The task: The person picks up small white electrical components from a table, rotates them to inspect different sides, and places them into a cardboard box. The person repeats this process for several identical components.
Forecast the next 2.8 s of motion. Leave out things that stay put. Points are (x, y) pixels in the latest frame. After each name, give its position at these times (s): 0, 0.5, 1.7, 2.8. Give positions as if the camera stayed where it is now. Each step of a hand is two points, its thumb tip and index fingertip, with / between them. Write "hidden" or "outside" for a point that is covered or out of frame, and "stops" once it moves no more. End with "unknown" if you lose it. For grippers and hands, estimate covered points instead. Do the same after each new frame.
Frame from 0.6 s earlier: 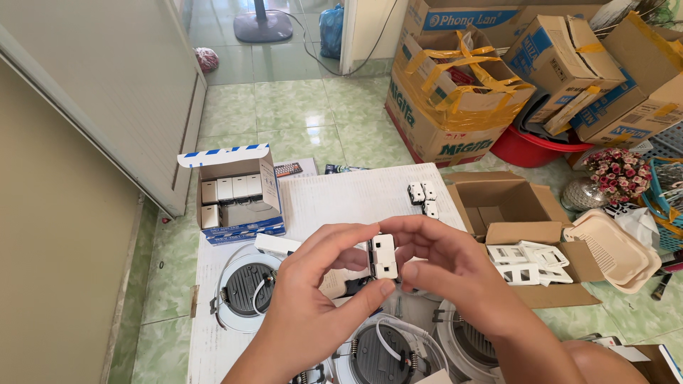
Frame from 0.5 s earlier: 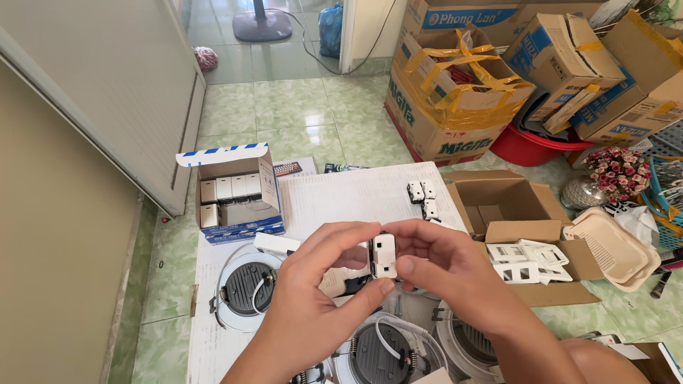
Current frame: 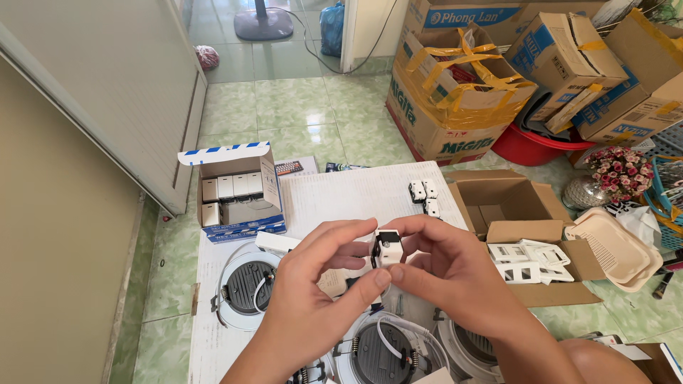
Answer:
left hand: (386, 275)/(378, 224) (384, 271)/(381, 230) (383, 280)/(383, 228) (368, 263)/(371, 236)
right hand: (392, 270)/(387, 232) (396, 276)/(382, 232) (385, 284)/(385, 230) (367, 285)/(378, 230)

